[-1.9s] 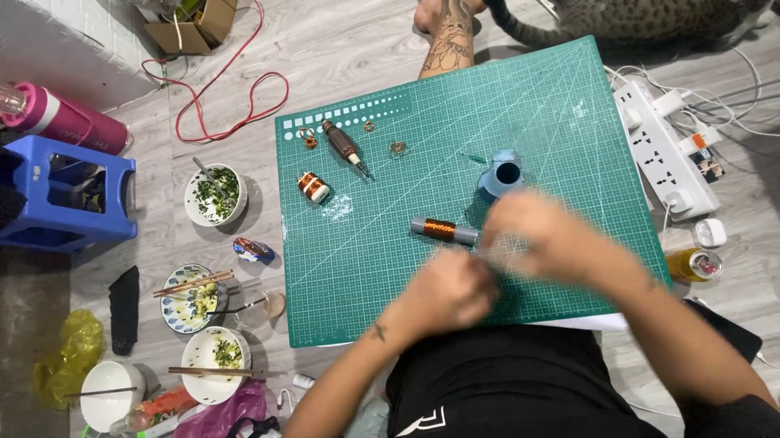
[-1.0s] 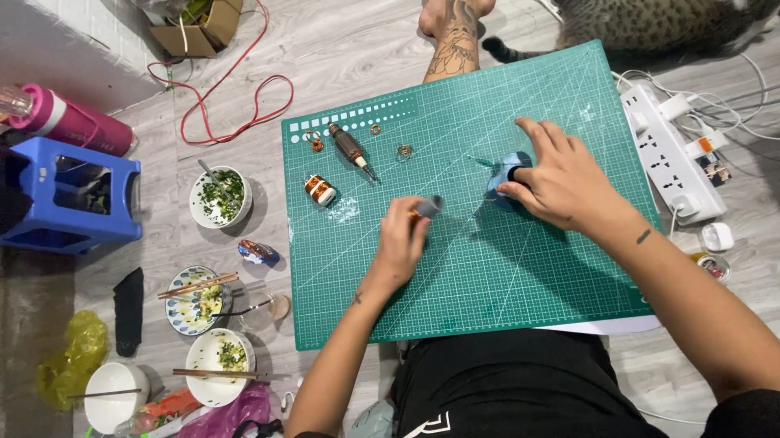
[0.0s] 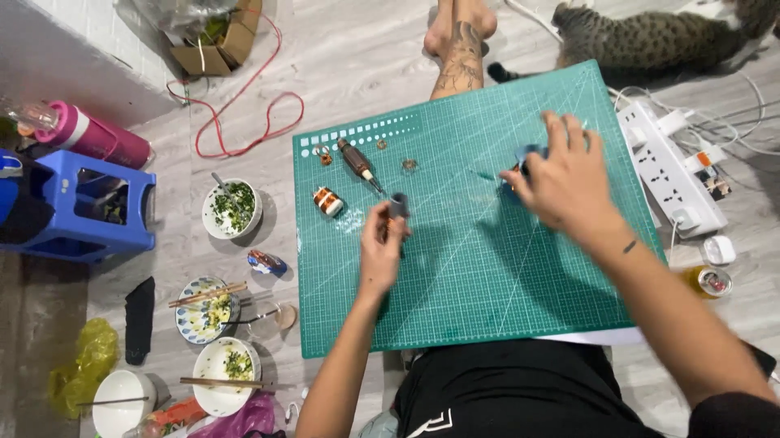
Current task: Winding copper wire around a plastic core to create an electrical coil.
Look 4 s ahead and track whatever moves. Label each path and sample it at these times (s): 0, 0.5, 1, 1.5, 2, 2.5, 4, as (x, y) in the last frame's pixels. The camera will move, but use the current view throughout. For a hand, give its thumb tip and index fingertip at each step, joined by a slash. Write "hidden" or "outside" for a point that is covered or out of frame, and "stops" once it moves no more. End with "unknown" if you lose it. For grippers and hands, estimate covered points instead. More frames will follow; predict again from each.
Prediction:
gray plastic tube wound with copper wire: (395, 215) (425, 207) (435, 205) (434, 205) (430, 207) (429, 205) (454, 235)
left hand: (400, 217)/(399, 204) (438, 207)/(425, 193) (452, 210)/(436, 197) (445, 206)/(437, 197) (443, 207)/(437, 201) (439, 203)/(436, 196) (468, 241)/(455, 228)
right hand: (506, 172)/(528, 170) (454, 222)/(449, 190) (470, 209)/(461, 205) (463, 215)/(456, 207) (460, 220)/(455, 217) (457, 217)/(453, 218) (467, 220)/(472, 214)

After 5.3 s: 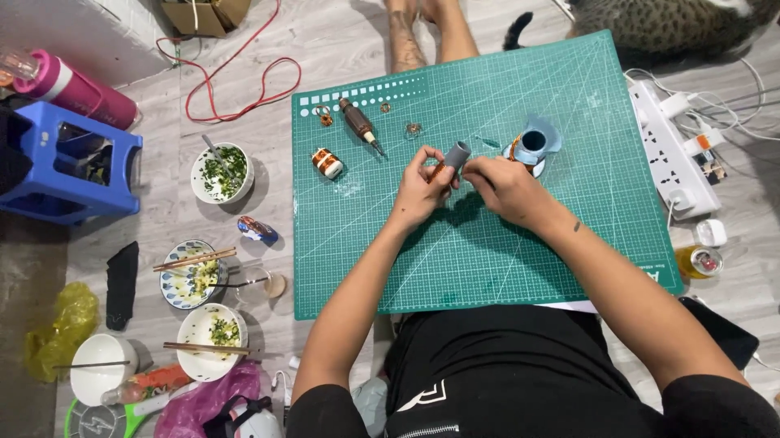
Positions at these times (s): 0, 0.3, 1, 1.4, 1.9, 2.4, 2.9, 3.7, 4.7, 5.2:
gray plastic tube wound with copper wire: (445, 165) (452, 191) (452, 173) (453, 165) (431, 156) (363, 130) (230, 152) (451, 160) (436, 159) (449, 203)
blue spool of copper wire: (531, 147) (531, 147) (531, 147) (531, 147) (506, 152) (520, 141) (551, 117) stops
left hand: (452, 168)/(444, 161) (463, 195)/(453, 178) (465, 178)/(451, 168) (472, 166)/(462, 184) (449, 150)/(448, 169) (368, 127)/(375, 138) (222, 141)/(237, 145) (477, 166)/(464, 167) (450, 177)/(443, 178) (456, 219)/(443, 223)
right hand: (471, 175)/(467, 175) (486, 180)/(486, 185) (477, 175)/(486, 176) (480, 172)/(483, 172) (494, 157)/(508, 155) (507, 136)/(527, 142) (539, 112)/(553, 114) (467, 178)/(470, 153) (479, 183)/(480, 184) (471, 179)/(472, 182)

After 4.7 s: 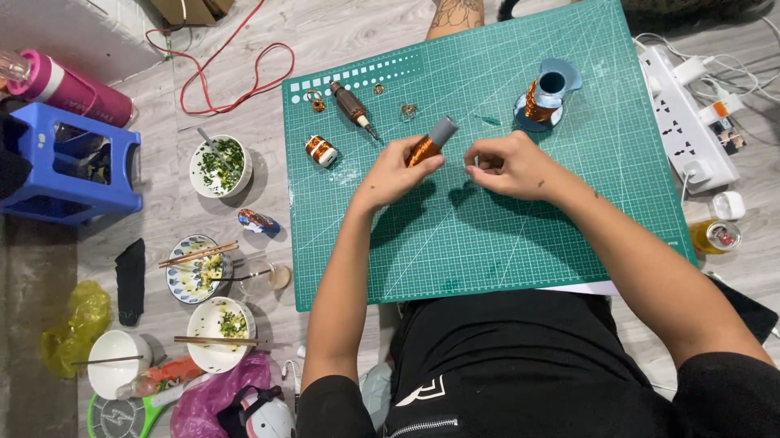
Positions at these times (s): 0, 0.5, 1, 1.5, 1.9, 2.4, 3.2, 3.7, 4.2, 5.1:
gray plastic tube wound with copper wire: (427, 146) (443, 190) (423, 187) (431, 143) (458, 209) (450, 171) (459, 193) (452, 174) (451, 152) (420, 130)
blue spool of copper wire: (545, 97) (545, 97) (545, 97) (545, 97) (545, 97) (545, 97) (545, 97) (545, 97) (545, 97) (500, 136)
left hand: (442, 164)/(436, 166) (451, 207)/(439, 212) (433, 201)/(427, 203) (450, 160)/(442, 162) (461, 205)/(441, 223) (460, 172)/(452, 186) (461, 191)/(458, 209) (463, 184)/(460, 185) (461, 149)/(458, 165) (423, 124)/(436, 138)
right hand: (471, 169)/(472, 169) (463, 165)/(464, 167) (460, 174)/(456, 174) (469, 171)/(472, 171) (465, 176)/(468, 176) (468, 172)/(468, 170) (471, 164)/(471, 160) (465, 164)/(478, 164) (465, 159)/(475, 157) (490, 143)/(508, 132)

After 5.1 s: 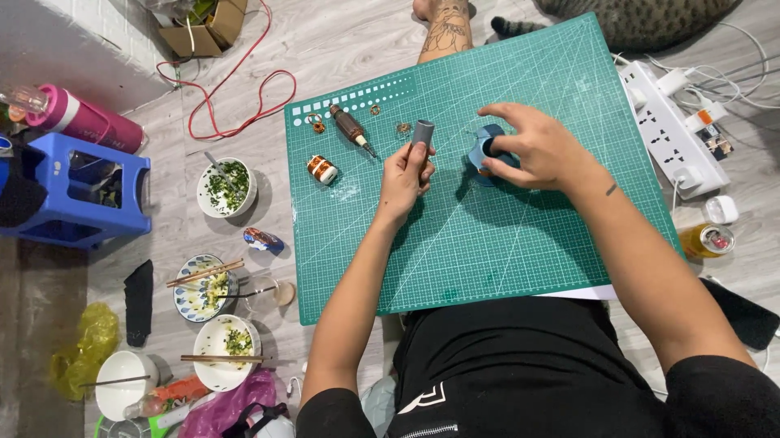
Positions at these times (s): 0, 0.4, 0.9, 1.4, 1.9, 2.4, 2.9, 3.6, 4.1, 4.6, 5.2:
gray plastic tube wound with copper wire: (418, 148) (346, 139) (179, 187) (382, 173) (433, 164) (455, 211) (431, 164) (388, 148) (416, 160) stops
blue spool of copper wire: (491, 152) (489, 156) (515, 123) (512, 112) stops
green cutting mat: (474, 174) (474, 174) (474, 174) (474, 174) (474, 174) (474, 174) (474, 174) (474, 174) (443, 176) (454, 173) (451, 174)
left hand: (420, 143)/(433, 156) (346, 130)/(361, 142) (162, 177)/(184, 178) (396, 171)/(399, 173) (451, 164)/(443, 177) (467, 216)/(452, 228) (444, 182)/(432, 164) (401, 147)/(400, 162) (431, 160)/(422, 169) stops
right hand: (483, 159)/(500, 149) (490, 155)/(508, 146) (520, 108)/(528, 125) (479, 170)/(464, 152) (462, 179)/(452, 141) (468, 177)/(469, 173) (462, 178)/(461, 177) (577, 211)/(608, 159) (540, 73)/(548, 55) (554, 80)/(566, 52) (562, 92)/(585, 59)

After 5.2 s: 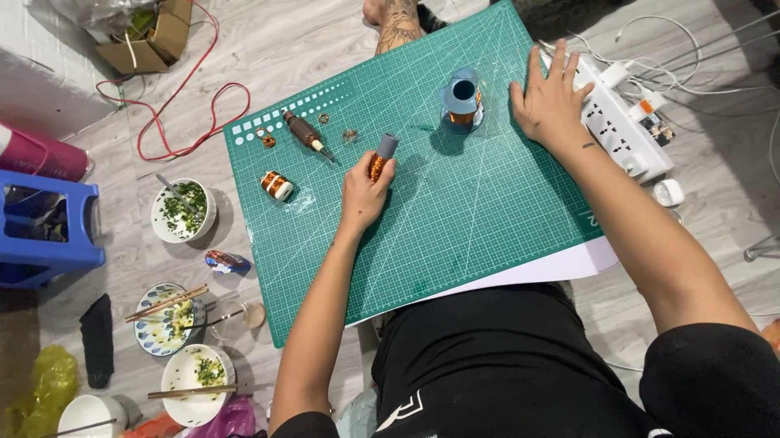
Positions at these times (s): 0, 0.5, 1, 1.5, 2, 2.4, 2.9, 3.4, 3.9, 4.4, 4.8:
gray plastic tube wound with copper wire: (380, 162) (383, 167) (385, 169) (386, 170) (384, 171) (386, 174) (407, 181) (426, 221) (440, 264) (431, 240) (402, 190)
green cutting mat: (416, 173) (425, 183) (432, 180) stops
left hand: (394, 161)/(387, 173) (397, 164)/(391, 175) (400, 167)/(394, 174) (400, 169)/(395, 177) (398, 170)/(393, 179) (401, 173)/(397, 179) (425, 183)/(413, 190) (433, 238)/(422, 233) (440, 262)/(420, 275) (428, 239)/(426, 249) (411, 199)/(406, 211)
right hand: (515, 84)/(533, 50) (529, 120)/(563, 85) (524, 159)/(549, 102) (505, 50)/(517, 14) (496, 45)/(506, 20) (524, 30)/(517, 2) (440, 205)/(441, 190) (445, 212)/(448, 214) (435, 215)/(431, 216) (436, 216)/(437, 218) (440, 230)/(440, 228)

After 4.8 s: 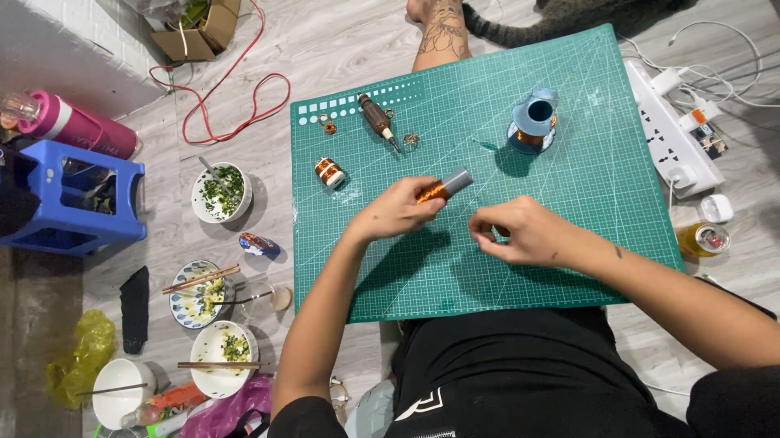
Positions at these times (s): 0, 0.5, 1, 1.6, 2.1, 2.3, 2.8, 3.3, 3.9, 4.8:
gray plastic tube wound with copper wire: (440, 191) (439, 212) (459, 236) (471, 235) (432, 161) (404, 147) (373, 142) (287, 139) (348, 165) (457, 175)
blue spool of copper wire: (534, 123) (534, 123) (534, 123) (534, 123) (534, 123) (534, 123) (501, 173) (541, 119) (557, 105) (562, 105)
left hand: (450, 201)/(442, 212) (445, 224)/(440, 231) (465, 249)/(449, 249) (472, 241)/(462, 241) (445, 161)/(447, 170) (415, 147)/(425, 154) (372, 136)/(389, 142) (278, 131)/(298, 135) (359, 164)/(362, 155) (459, 184)/(449, 193)
right hand: (478, 235)/(477, 233) (476, 238)/(474, 238) (468, 208)/(470, 207) (475, 183)/(473, 181) (471, 205)/(471, 206) (522, 149)/(525, 153) (518, 155)/(521, 169) (545, 105)/(557, 116) (539, 102)/(557, 72) (463, 173)/(467, 168)

